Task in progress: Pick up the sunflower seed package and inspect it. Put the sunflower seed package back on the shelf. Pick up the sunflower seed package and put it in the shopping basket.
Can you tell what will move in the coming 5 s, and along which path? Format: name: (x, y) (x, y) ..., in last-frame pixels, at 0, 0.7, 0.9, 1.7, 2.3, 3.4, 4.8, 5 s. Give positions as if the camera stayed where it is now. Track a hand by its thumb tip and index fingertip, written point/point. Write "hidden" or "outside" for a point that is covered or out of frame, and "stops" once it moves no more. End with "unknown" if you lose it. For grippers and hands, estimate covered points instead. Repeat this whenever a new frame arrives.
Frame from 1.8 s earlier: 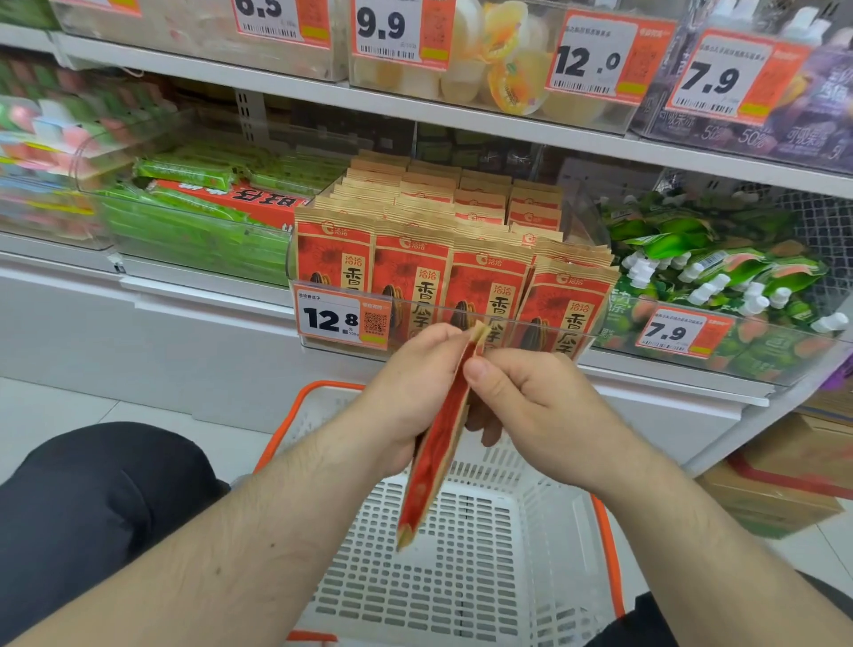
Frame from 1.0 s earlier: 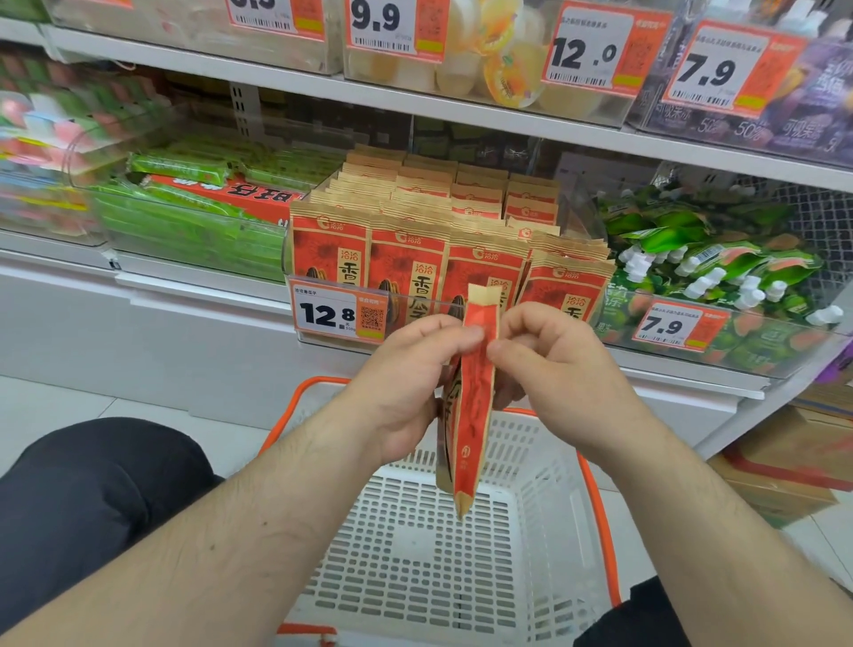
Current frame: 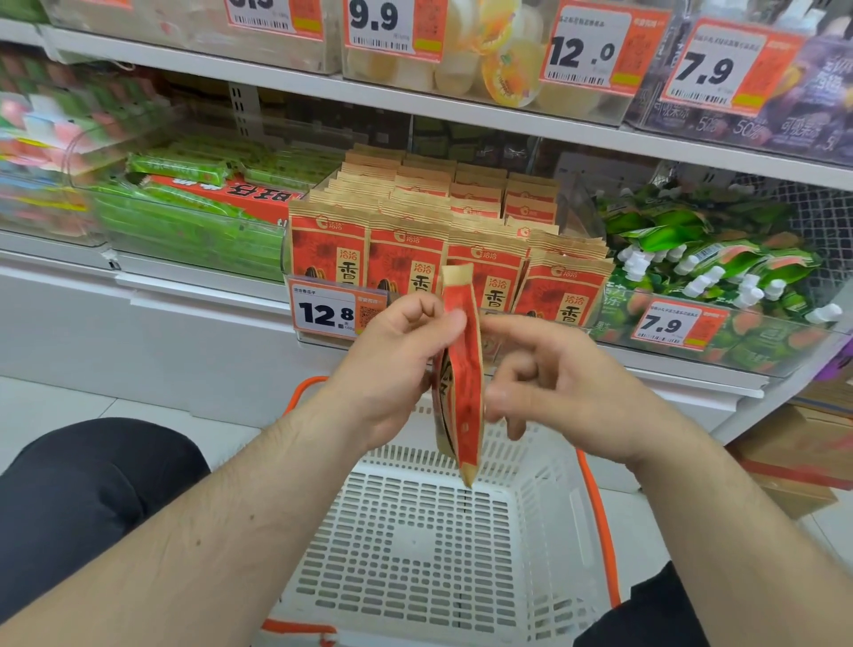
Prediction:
red and tan sunflower seed package: (461, 374) (509, 382) (511, 380) (720, 76) (605, 183) (686, 22) (505, 377) (468, 459)
left hand: (463, 318)/(451, 333) (505, 386)/(481, 390) (503, 369)/(478, 377) (554, 182)/(555, 171) (575, 238)/(559, 242) (546, 93)/(571, 78) (462, 359)/(457, 367) (438, 400)/(438, 410)
right hand: (474, 390)/(459, 315) (531, 296)/(524, 348) (525, 295)/(530, 316) (734, 143)/(723, 137) (572, 226)/(574, 235) (620, 103)/(610, 137) (506, 322)/(512, 339) (453, 361)/(467, 389)

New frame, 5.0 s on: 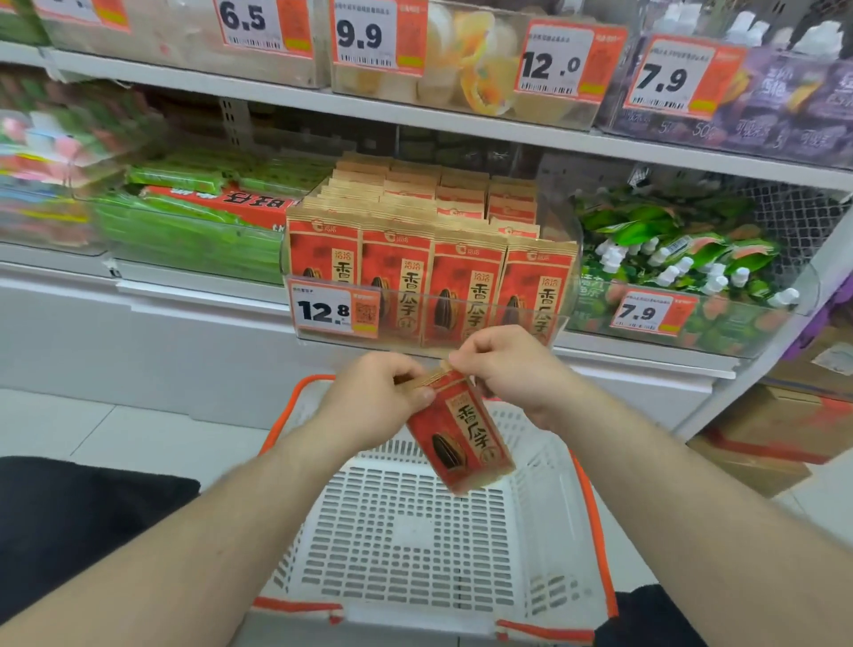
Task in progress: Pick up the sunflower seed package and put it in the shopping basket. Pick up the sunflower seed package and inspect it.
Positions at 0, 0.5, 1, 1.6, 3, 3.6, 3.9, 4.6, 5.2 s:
red and tan sunflower seed package: (457, 431) (417, 495) (408, 537) stops
red and tan sunflower seed package: (533, 291) (533, 291) (533, 291) (533, 291) (541, 296) (541, 221) (490, 313) (469, 371) (459, 366)
left hand: (430, 388)/(431, 397) (385, 498)/(384, 495) (383, 541)/(379, 550) (466, 382)/(470, 366) (523, 255)/(540, 222) (528, 139)/(532, 144) (467, 226)/(496, 233) (446, 286)/(470, 286) (431, 283)/(453, 284)
right hand: (443, 351)/(456, 376) (457, 474)/(447, 509) (441, 509)/(445, 541) (503, 361)/(494, 371) (552, 268)/(547, 276) (583, 134)/(561, 151) (538, 217)/(506, 263) (502, 288)/(487, 331) (483, 322)/(483, 365)

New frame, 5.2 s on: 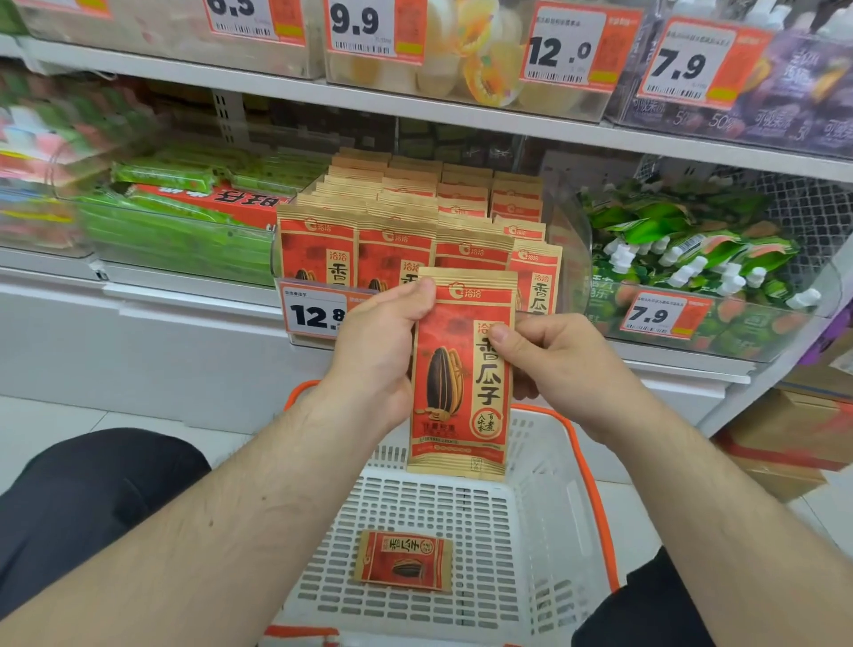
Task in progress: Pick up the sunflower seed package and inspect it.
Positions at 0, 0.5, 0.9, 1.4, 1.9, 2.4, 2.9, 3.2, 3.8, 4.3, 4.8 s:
red and tan sunflower seed package: (462, 374) (455, 370) (443, 357) (440, 354) (446, 346) (461, 396) (468, 399) (464, 384) (452, 361) (446, 351) (469, 349)
left hand: (432, 284)/(456, 285) (421, 279)/(447, 281) (401, 275)/(431, 282) (395, 278)/(421, 287) (445, 272)/(433, 306) (499, 350)/(468, 339) (480, 335)/(473, 341) (462, 321)/(465, 326) (442, 302)/(446, 308) (428, 291)/(453, 301) (445, 293)/(466, 298)
right hand: (488, 326)/(489, 372) (471, 347)/(478, 386) (463, 376)/(457, 389) (459, 419)/(442, 372) (445, 416)/(428, 353) (487, 321)/(487, 365) (496, 325)/(488, 352) (481, 351)/(466, 346) (465, 388)/(431, 326) (440, 406)/(447, 302) (427, 404)/(474, 318)

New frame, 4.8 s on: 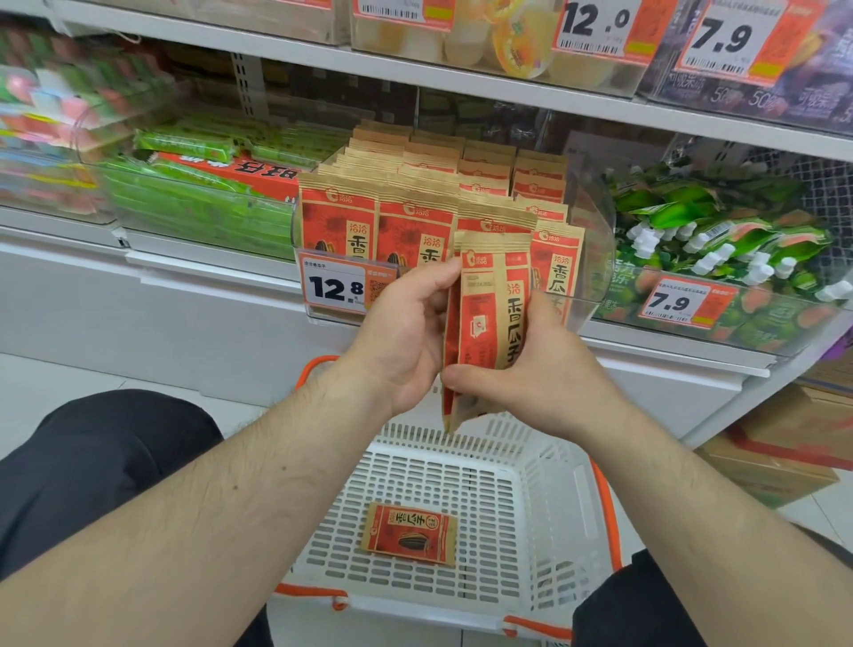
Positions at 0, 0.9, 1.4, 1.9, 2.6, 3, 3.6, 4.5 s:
red and tan sunflower seed package: (486, 327) (476, 347) (463, 342) (453, 338) (454, 328) (458, 341) (472, 372) (467, 347)
left hand: (467, 267)/(487, 274) (454, 280)/(453, 292) (434, 275)/(435, 287) (425, 275)/(430, 284) (429, 264)/(418, 284) (468, 277)/(448, 294) (491, 318)/(485, 327) (467, 290)/(472, 295)
right hand: (446, 376)/(493, 295) (524, 286)/(503, 319) (485, 328)/(484, 367) (471, 366)/(471, 373) (462, 396)/(457, 328) (450, 378)/(452, 341) (506, 309)/(502, 341) (468, 396)/(443, 296)

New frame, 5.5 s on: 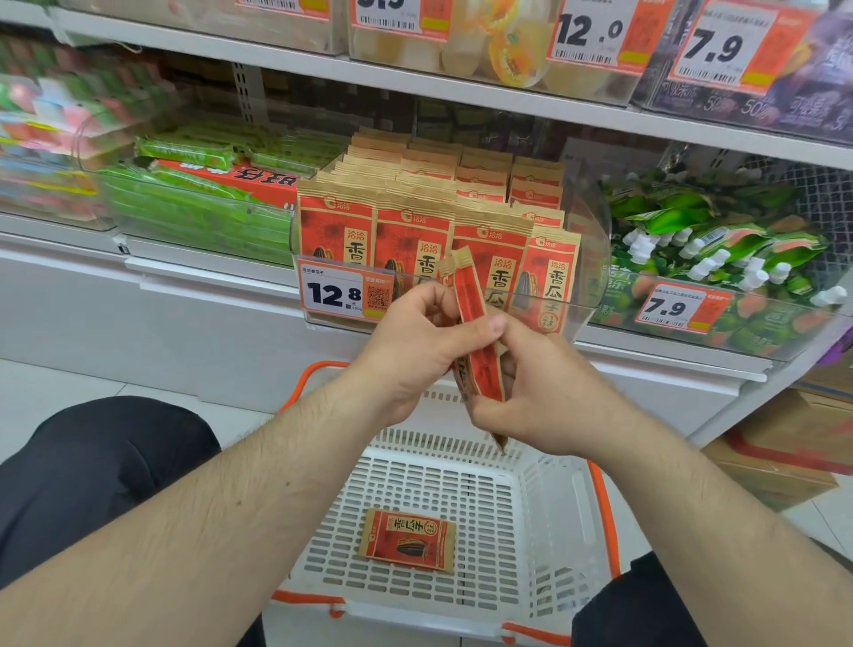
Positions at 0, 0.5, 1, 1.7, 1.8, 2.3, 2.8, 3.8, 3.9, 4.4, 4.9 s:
red and tan sunflower seed package: (478, 347) (476, 357) (489, 355) (496, 363) (497, 362) (460, 294) (457, 256) (481, 257) (480, 258) stops
left hand: (500, 325)/(465, 315) (496, 395)/(458, 366) (489, 400)/(466, 375) (494, 402)/(475, 382) (492, 403)/(474, 382) (488, 313)/(465, 296) (462, 268)/(484, 253) (460, 241)/(460, 260) (460, 241)/(458, 256) (456, 243)/(454, 257) (453, 253)/(450, 267)
right hand: (467, 399)/(444, 319) (499, 355)/(477, 336) (498, 378)/(482, 357) (510, 320)/(483, 371) (510, 310)/(484, 370) (465, 375)/(501, 332) (473, 346)/(497, 264) (492, 300)/(551, 255) (498, 296)/(546, 257) (533, 290)/(547, 256) (550, 298)/(539, 260)

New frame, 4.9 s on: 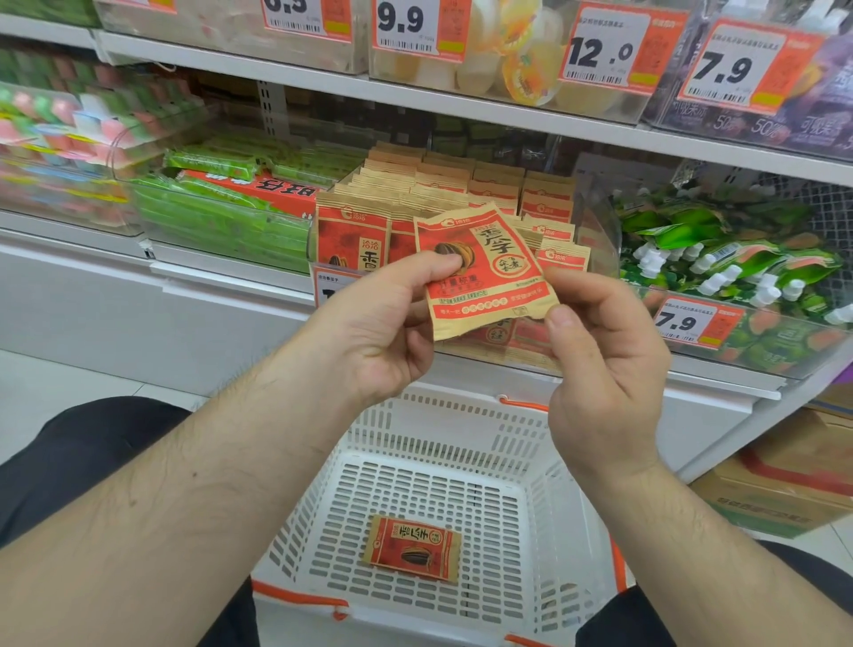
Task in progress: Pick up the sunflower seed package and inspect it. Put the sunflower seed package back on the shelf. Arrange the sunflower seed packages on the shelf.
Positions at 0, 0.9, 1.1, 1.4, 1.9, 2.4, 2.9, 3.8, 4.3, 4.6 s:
red and tan sunflower seed package: (482, 269) (638, 192) (691, 184) (603, 244) (566, 293) (560, 298) (558, 295) (553, 273) stops
left hand: (463, 264)/(460, 277) (482, 281)/(478, 256) (475, 304)/(477, 277) (474, 316)/(479, 292) (472, 311)/(479, 293) (480, 328)/(477, 301) (478, 327)/(477, 301) (483, 330)/(481, 308) (461, 324)/(439, 273) (433, 351)/(424, 302)
right hand: (555, 308)/(545, 272) (644, 206)/(652, 194) (709, 199)/(712, 187) (618, 249)/(615, 232) (579, 277)/(589, 252) (557, 277)/(562, 248) (538, 310)/(544, 221) (537, 294)/(545, 185) (541, 293)/(551, 188) (536, 301)/(546, 185)

